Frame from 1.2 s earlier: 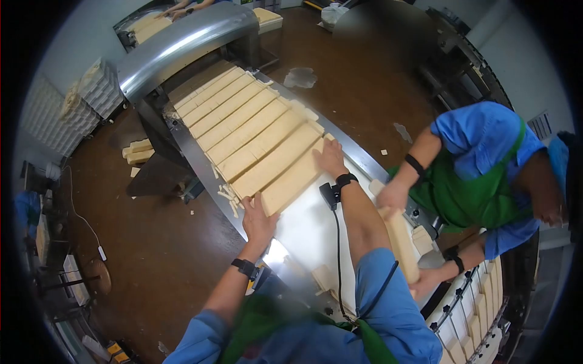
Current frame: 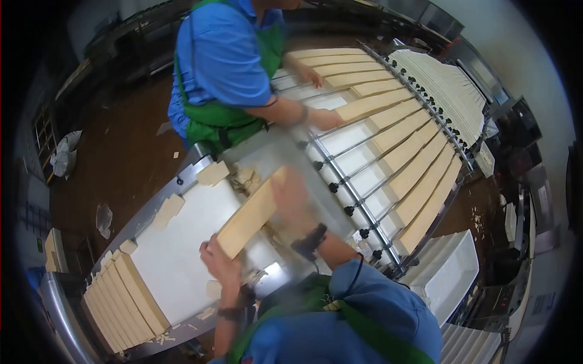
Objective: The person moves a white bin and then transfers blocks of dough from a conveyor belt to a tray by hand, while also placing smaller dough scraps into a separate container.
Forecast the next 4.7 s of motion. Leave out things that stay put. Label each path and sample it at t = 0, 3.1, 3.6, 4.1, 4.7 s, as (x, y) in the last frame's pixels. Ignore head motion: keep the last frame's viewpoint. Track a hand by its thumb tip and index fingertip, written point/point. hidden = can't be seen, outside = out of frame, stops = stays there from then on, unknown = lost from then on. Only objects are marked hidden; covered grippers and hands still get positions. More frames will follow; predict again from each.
long pale dough block: (130, 298) (130, 298) (130, 298) (130, 298) (153, 274)

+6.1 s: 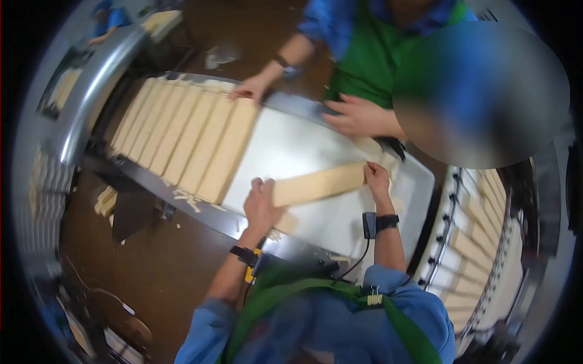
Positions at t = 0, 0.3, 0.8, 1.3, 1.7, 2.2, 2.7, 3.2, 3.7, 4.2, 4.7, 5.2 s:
long pale dough block: (319, 184) (334, 186) (374, 216) (451, 264) (460, 266) (471, 273) (471, 277) (464, 272) (466, 274) (471, 277) stops
left hand: (284, 206)/(272, 181) (289, 210)/(281, 179) (322, 222)/(323, 197) (439, 269)/(456, 253) (460, 264)/(469, 255) (451, 255)/(465, 249) (395, 258)/(406, 250) (370, 263)/(380, 256) (359, 265)/(368, 256) (367, 265)/(376, 258) (389, 275)/(398, 273) (377, 271)/(384, 267)
right hand: (364, 165)/(365, 162) (382, 174)/(387, 169) (396, 210)/(406, 207) (469, 266)/(468, 266) (465, 267)/(470, 271) (452, 260)/(465, 256) (450, 259)/(457, 256) (446, 258)/(459, 261) (449, 258)/(458, 260) (447, 288)/(458, 289) (415, 337)/(425, 337) (418, 327)/(436, 328)

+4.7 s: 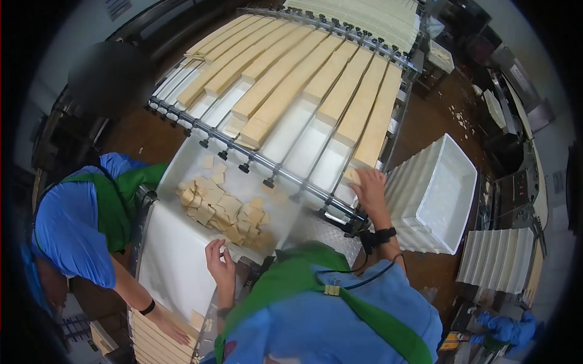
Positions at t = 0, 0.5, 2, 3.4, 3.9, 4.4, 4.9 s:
long pale dough block: (161, 336) (161, 336) (151, 337) (255, 143) (277, 122) (276, 119) hidden
long pale dough block: hidden hidden (167, 322) (167, 322) (167, 322) (167, 322) (171, 307)
left hand: (224, 251)/(223, 241) (219, 263)/(216, 255) (182, 333)/(176, 346) (252, 184)/(230, 160) (264, 147)/(249, 132) (215, 205)/(197, 193) (190, 334)/(185, 347)
right hand: (352, 185)/(357, 169) (348, 169)/(356, 143) (140, 307)/(133, 301) (282, 101)/(290, 97) (282, 126)/(293, 108) (266, 154)/(265, 129) (152, 285)/(141, 277)

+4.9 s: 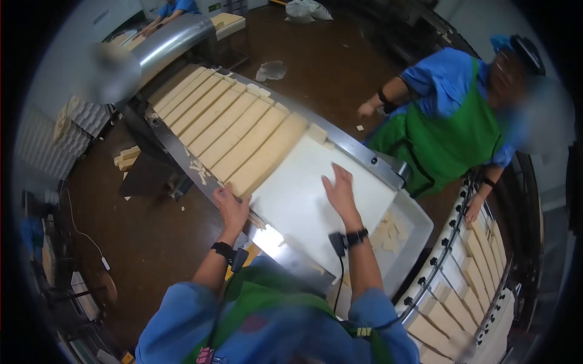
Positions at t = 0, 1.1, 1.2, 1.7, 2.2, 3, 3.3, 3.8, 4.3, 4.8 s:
long pale dough block: (268, 156) (315, 212) (315, 214) (388, 302) (401, 342) (417, 354) (415, 354) (427, 359) hidden hidden
long pale dough block: (234, 136) (234, 136) (234, 136) (234, 136) (234, 136) (234, 136) (234, 136) (234, 136) (234, 136) (274, 165)
left hand: (246, 197)/(229, 182) (283, 217)/(285, 190) (285, 217)/(290, 192) (369, 299)/(391, 283) (402, 351)/(415, 339) (388, 321)/(406, 312) (358, 283)/(368, 271) (351, 289)/(360, 283) (247, 200)/(231, 187) (253, 187)/(235, 170)
right hand: (325, 178)/(335, 164) (354, 202)/(368, 207) (354, 210)/(368, 215) (426, 331)/(425, 329) (421, 351)/(423, 356) (395, 343)/(404, 339) (395, 342)/(403, 339) (394, 338)/(412, 333) (324, 225)/(329, 205) (282, 126)/(291, 115)

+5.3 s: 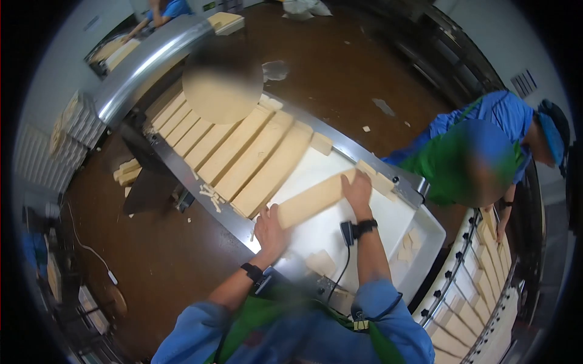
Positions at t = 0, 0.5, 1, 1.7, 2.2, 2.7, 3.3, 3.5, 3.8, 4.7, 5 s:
long pale dough block: (314, 199) (368, 252) outside outside outside outside hidden hidden hidden hidden hidden
short broken dough block: (254, 155) (254, 155) (254, 155) (254, 155) (254, 155) (254, 155) (254, 155) (282, 176) (282, 185) (346, 247) (342, 247)
left hand: (291, 225)/(277, 205) (325, 254)/(330, 230) (399, 362)/(421, 351) outside outside (381, 324)/(398, 315) (263, 256)/(257, 246) (258, 234)/(242, 220) (268, 226)/(249, 207) (330, 254)/(334, 237) (316, 248)/(321, 235)
right hand: (343, 176)/(355, 173) (385, 250)/(399, 253) outside outside outside (398, 362)/(413, 357) (332, 300)/(335, 280) (280, 239)/(286, 217) (279, 203)/(288, 188) (360, 256)/(372, 254) (363, 254)/(374, 248)

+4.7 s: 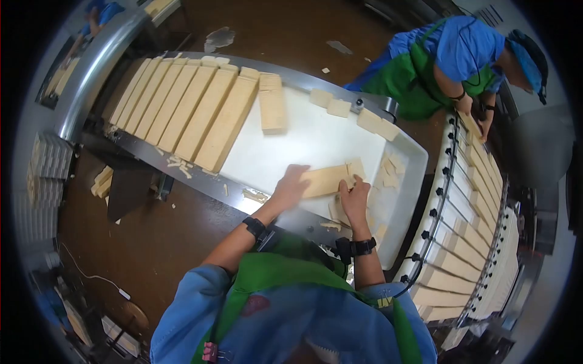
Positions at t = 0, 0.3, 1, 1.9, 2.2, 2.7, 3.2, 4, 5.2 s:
short broken dough block: (325, 180) (324, 182) (420, 265) (424, 319) (422, 319) (434, 320) (434, 316) hidden hidden
long pale dough block: (206, 115) (206, 115) (206, 115) (206, 115) (206, 115) (206, 115) (206, 115) (206, 115) (296, 138)
left hand: (307, 186)/(307, 168) (291, 183)/(293, 169) (409, 273)/(408, 260) (412, 331)/(412, 324) (412, 330)/(409, 324) (418, 328)/(418, 319) (414, 309)/(413, 304) (240, 191)/(222, 187) (270, 169)/(256, 143)
right hand: (339, 182)/(352, 178) (342, 179)/(353, 171) (430, 275)/(438, 272) (430, 317)/(425, 316) (427, 315)/(422, 318) (434, 322)/(436, 322) (414, 314)/(431, 311) (339, 244)/(329, 222) (325, 116)/(339, 113)

